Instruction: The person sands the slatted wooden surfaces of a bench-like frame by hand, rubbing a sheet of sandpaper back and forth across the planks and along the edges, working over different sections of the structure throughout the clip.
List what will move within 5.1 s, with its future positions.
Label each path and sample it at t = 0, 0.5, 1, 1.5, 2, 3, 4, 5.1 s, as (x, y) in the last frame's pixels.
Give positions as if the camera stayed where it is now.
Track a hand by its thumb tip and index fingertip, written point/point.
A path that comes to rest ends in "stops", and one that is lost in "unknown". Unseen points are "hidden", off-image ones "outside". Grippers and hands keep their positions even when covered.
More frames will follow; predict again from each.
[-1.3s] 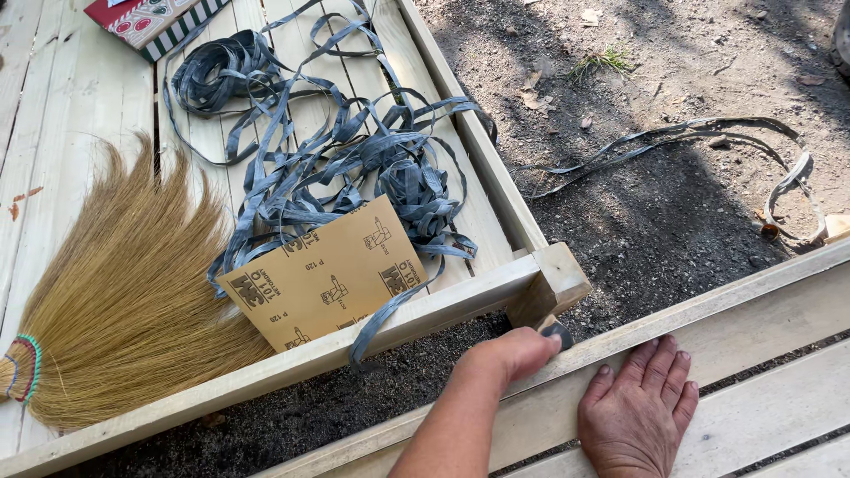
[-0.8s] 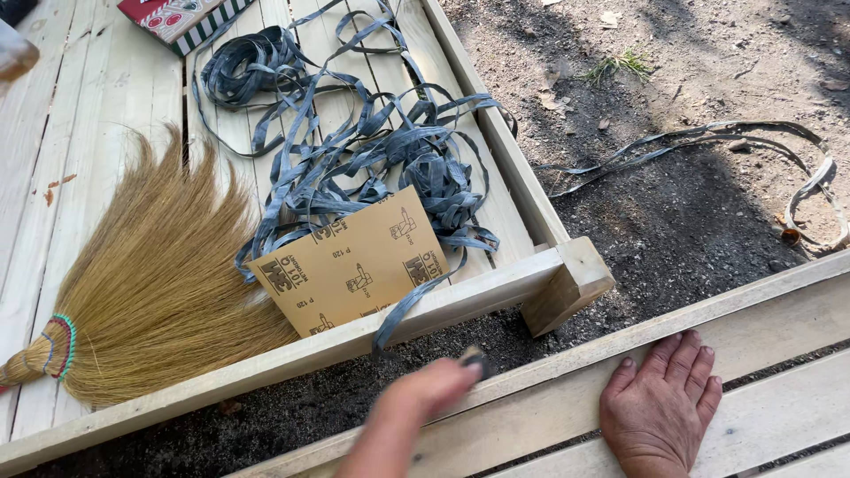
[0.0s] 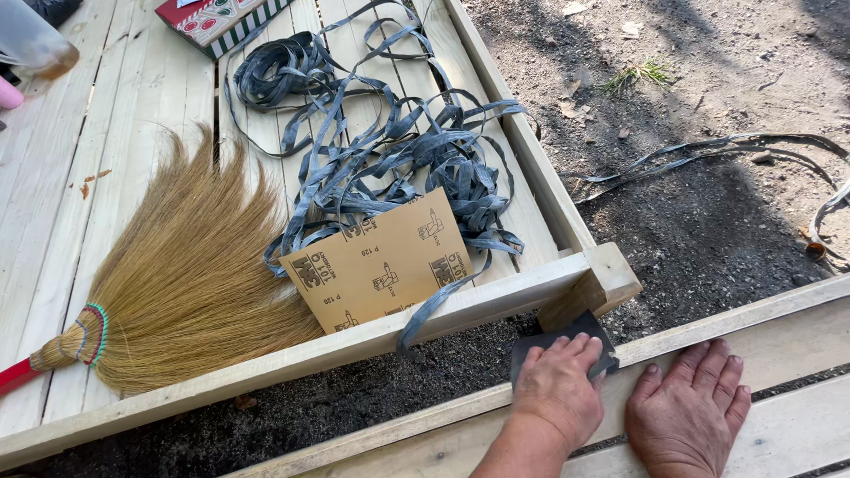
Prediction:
dark gray sandpaper piece: (563, 348) (545, 361) (520, 373) (476, 383) (520, 382) (550, 382) (338, 442) (476, 404)
left hand: (583, 382)/(581, 348) (570, 406)/(575, 357) (546, 419)/(557, 366) (476, 406)/(472, 392) (517, 348)/(528, 383) (594, 415)/(573, 347) (399, 470)/(381, 394) (519, 425)/(522, 375)
right hand: (655, 362)/(714, 337) (653, 366)/(715, 342) (650, 367)/(713, 343) (651, 366)/(714, 340) (651, 367)/(716, 342) (655, 365)/(719, 342) (660, 360)/(727, 336) (696, 355)/(748, 328)

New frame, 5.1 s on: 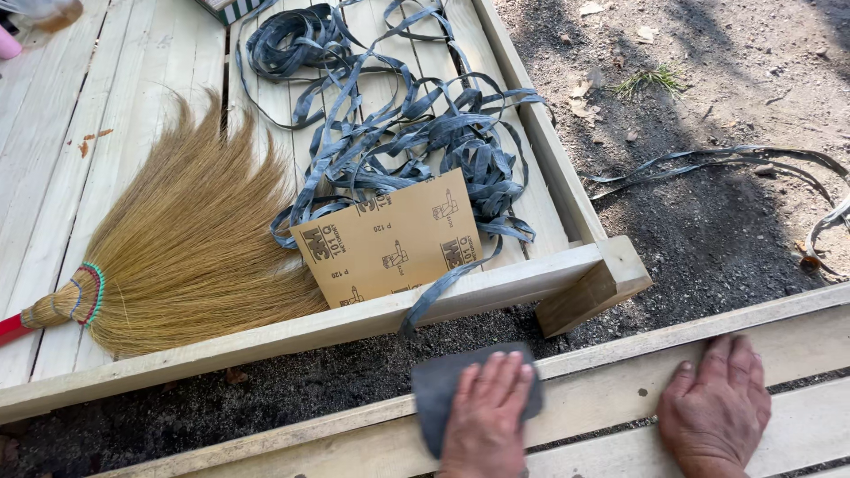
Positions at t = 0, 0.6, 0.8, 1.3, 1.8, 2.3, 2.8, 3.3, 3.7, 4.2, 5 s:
dark gray sandpaper piece: (471, 390) (595, 369) (497, 393) (604, 377) (631, 365) (683, 323) (672, 326) (643, 334) (615, 340) (698, 346) (705, 338)
left hand: (513, 413)/(519, 364) (640, 382)/(645, 340) (554, 406)/(558, 360) (662, 381)/(656, 344) (690, 366)/(679, 337) (681, 337)/(656, 349) (668, 337)/(646, 357) (660, 340)/(649, 366) (627, 345)/(620, 371) (712, 359)/(704, 338) (761, 350)/(771, 312)
right hand: (691, 356)/(743, 332) (686, 354)/(746, 334) (668, 358)/(732, 343) (655, 387)/(717, 368) (669, 383)/(717, 353) (694, 369)/(741, 344) (709, 359)/(773, 349) (688, 364)/(760, 354) (683, 369)/(748, 359) (668, 371)/(738, 357) (665, 372)/(734, 349)

